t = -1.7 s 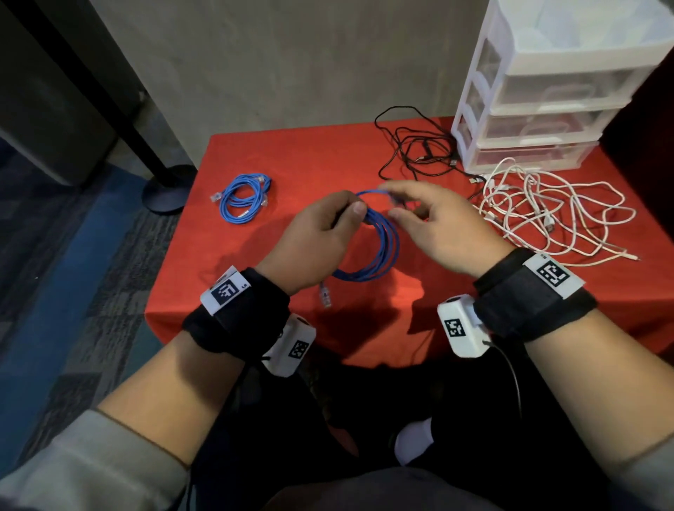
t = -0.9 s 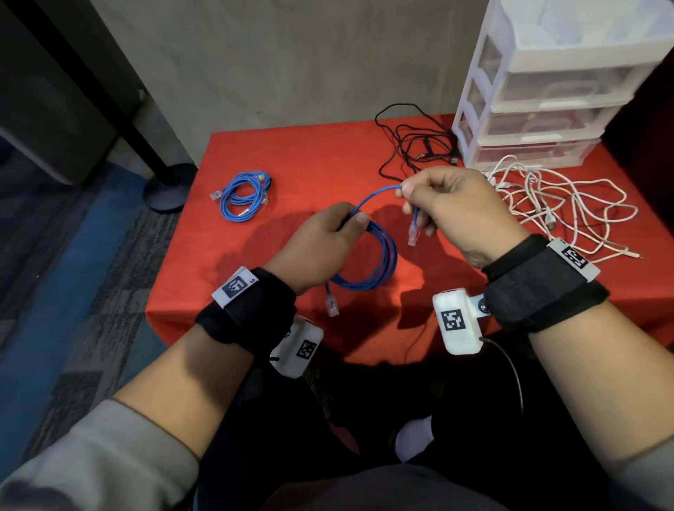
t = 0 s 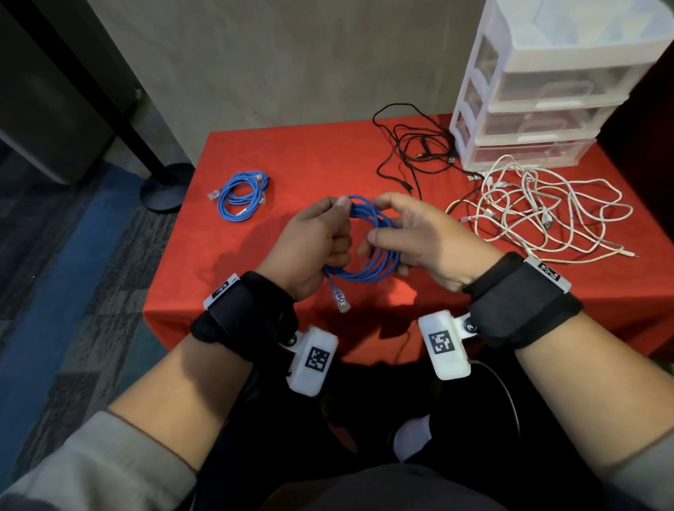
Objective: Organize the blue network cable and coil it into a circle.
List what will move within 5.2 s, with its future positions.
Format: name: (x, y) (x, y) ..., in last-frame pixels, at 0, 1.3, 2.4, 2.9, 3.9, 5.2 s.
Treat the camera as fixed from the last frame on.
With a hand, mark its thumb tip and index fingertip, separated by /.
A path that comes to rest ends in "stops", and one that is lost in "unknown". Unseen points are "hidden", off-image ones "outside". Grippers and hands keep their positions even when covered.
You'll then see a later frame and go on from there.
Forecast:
blue network cable: (363, 240) (338, 192) (343, 183) (349, 190) (367, 203) (361, 219)
left hand: (349, 202)/(341, 216) (305, 178)/(322, 190) (307, 179)/(328, 183) (315, 181)/(330, 186) (332, 195)/(350, 203) (343, 193)/(346, 211)
right hand: (369, 236)/(365, 217) (370, 232)/(374, 241) (380, 199)/(374, 204) (369, 220)/(362, 219) (376, 217)/(378, 198) (380, 200)/(375, 198)

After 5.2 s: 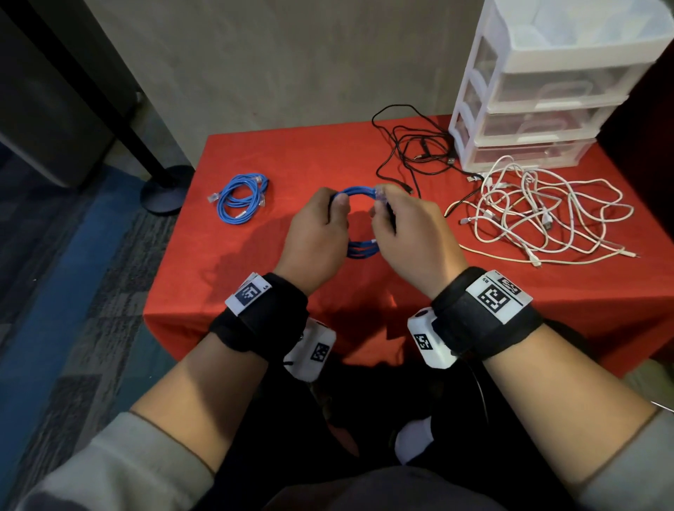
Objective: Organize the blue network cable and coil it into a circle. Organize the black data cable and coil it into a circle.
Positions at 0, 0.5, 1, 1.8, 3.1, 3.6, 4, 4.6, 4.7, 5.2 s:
blue network cable: (360, 221) (364, 220) (361, 213) (338, 191) (379, 232) (379, 221) (369, 227) (244, 223) (227, 218) (224, 214)
left hand: (342, 195)/(345, 213) (345, 195)/(354, 208) (339, 200)/(349, 206) (309, 181)/(317, 189) (361, 203)/(372, 223) (348, 181)/(371, 208) (342, 199)/(363, 212) (225, 217)/(231, 219) (209, 216)/(214, 217) (204, 203)/(193, 205)
right hand: (379, 202)/(374, 200) (369, 208)/(375, 192) (389, 199)/(391, 188) (409, 199)/(395, 193) (384, 201)/(382, 205) (376, 191)/(381, 203) (384, 208)/(377, 201) (402, 221)/(405, 222) (402, 216)/(405, 211) (404, 210)/(402, 213)

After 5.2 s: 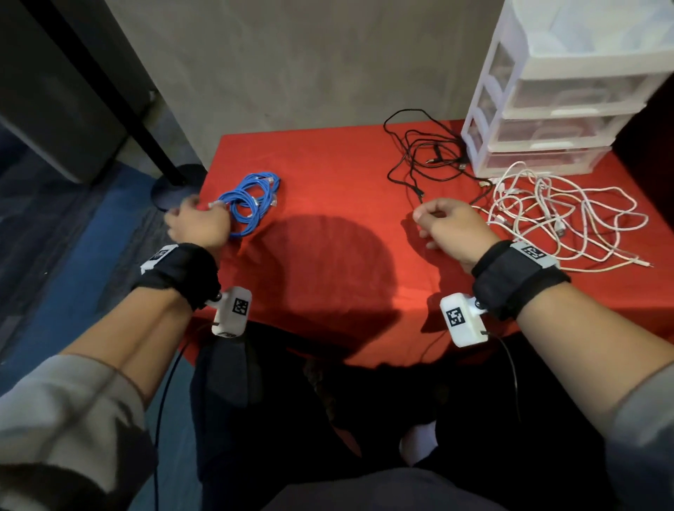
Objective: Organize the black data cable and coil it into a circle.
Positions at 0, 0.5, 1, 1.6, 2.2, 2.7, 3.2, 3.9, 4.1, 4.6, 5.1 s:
long black data cable: (427, 150) (403, 187) (389, 196) (385, 203) (400, 216) (451, 182) (389, 197) (393, 174) (390, 186) (377, 241) (385, 239)
thin black USB cable: (432, 157) (424, 179) (380, 204) stops
left hand: (218, 202)/(207, 203) (373, 218)/(378, 221) (311, 220)/(303, 235) (348, 237)/(339, 253) (377, 226)/(372, 230) (453, 322)/(456, 301) (368, 234)/(378, 254) (338, 205)/(351, 233) (332, 204)/(339, 226) (367, 201)/(367, 232) (373, 223)/(391, 245)
right hand: (417, 213)/(415, 216) (396, 228)/(395, 218) (445, 191)/(447, 201) (407, 233)/(413, 217) (414, 215)/(414, 229) (462, 147)/(448, 161) (419, 211)/(426, 150) (431, 159)/(427, 166) (421, 188)/(416, 201) (383, 237)/(390, 233) (386, 239)/(396, 235)

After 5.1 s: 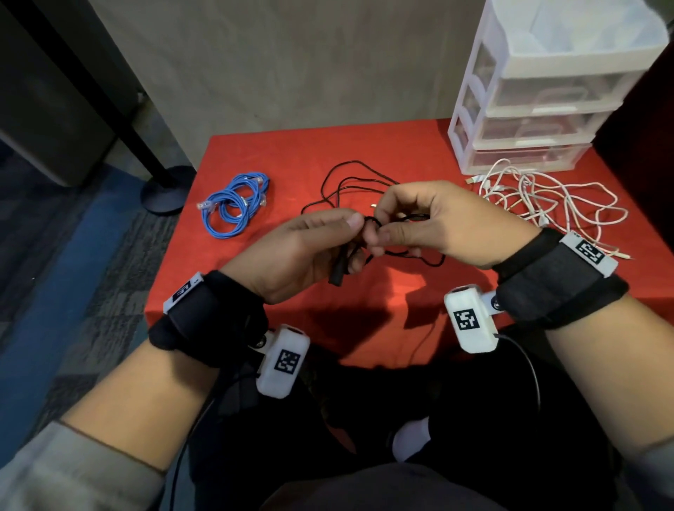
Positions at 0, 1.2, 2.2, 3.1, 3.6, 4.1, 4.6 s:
long black data cable: (366, 234) (364, 226) (358, 235) (358, 237) (353, 247) (318, 202) (366, 237)
left hand: (357, 220)/(376, 241) (342, 243)/(349, 224) (347, 201)/(352, 214) (357, 201)/(358, 225) (346, 213)/(355, 228) (295, 161)/(310, 171) (359, 219)/(364, 249)
right hand: (370, 235)/(381, 231) (370, 214)/(361, 209) (379, 196)/(380, 211) (363, 237)/(375, 233) (381, 200)/(382, 212) (360, 262)/(365, 277) (369, 232)/(377, 245)

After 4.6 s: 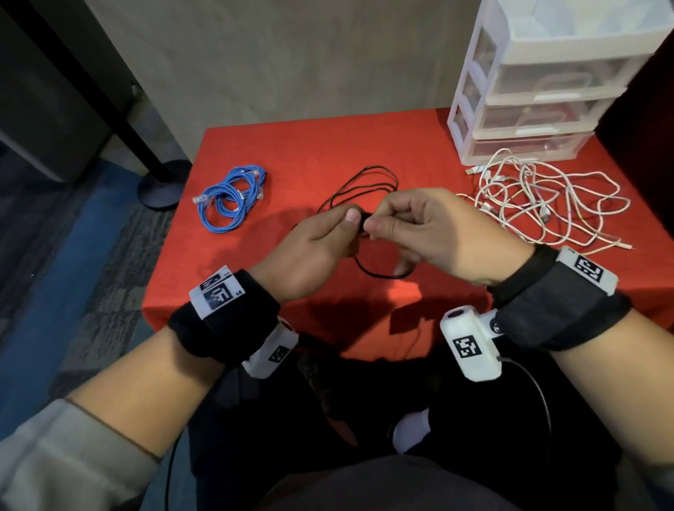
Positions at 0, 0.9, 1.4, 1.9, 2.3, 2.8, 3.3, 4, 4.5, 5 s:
long black data cable: (364, 230) (355, 237) (283, 179) (207, 149) (289, 210) (356, 245) (359, 227) (372, 269) (347, 244) (354, 229)
left hand: (357, 211)/(362, 242) (352, 213)/(339, 229) (275, 125)/(269, 162) (178, 96)/(181, 125) (278, 169)/(284, 191) (345, 201)/(349, 230) (336, 197)/(366, 211) (363, 236)/(370, 260) (334, 213)/(342, 228) (338, 206)/(342, 224)
right hand: (367, 225)/(376, 238) (359, 235)/(367, 246) (328, 260)/(322, 230) (375, 215)/(373, 221) (401, 254)/(405, 238) (362, 208)/(364, 186) (375, 189)/(376, 213) (374, 201)/(379, 209) (378, 246)/(367, 244) (361, 232)/(358, 231)

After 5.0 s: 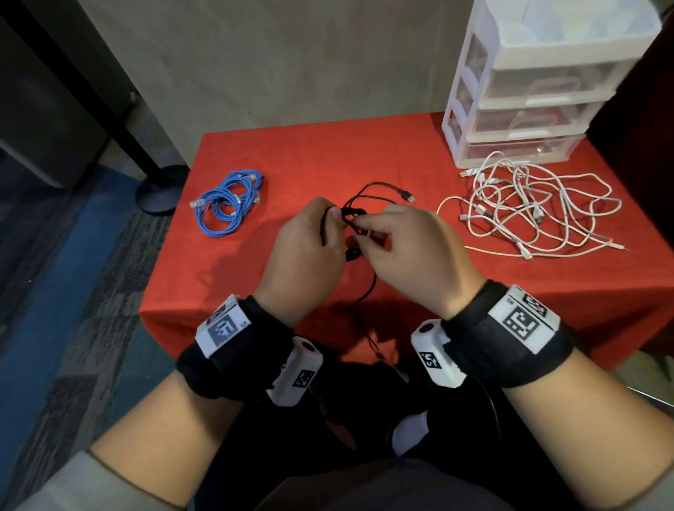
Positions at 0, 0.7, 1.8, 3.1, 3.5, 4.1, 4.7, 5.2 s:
long black data cable: (349, 232) (332, 213) (333, 227) (371, 218) (323, 201) (305, 180) (350, 209) (358, 227)
left hand: (333, 209)/(337, 227) (311, 189)/(317, 205) (318, 201)/(333, 216) (335, 199)/(354, 216) (287, 178)/(310, 192) (274, 170)/(295, 176) (330, 201)/(347, 209) (347, 195)/(355, 186)
right hand: (355, 234)/(352, 233) (380, 221)/(386, 236) (405, 232)/(411, 254) (375, 233)/(364, 209) (408, 243)/(396, 234) (390, 264)/(385, 270) (386, 223)/(372, 222) (383, 225)/(371, 224)

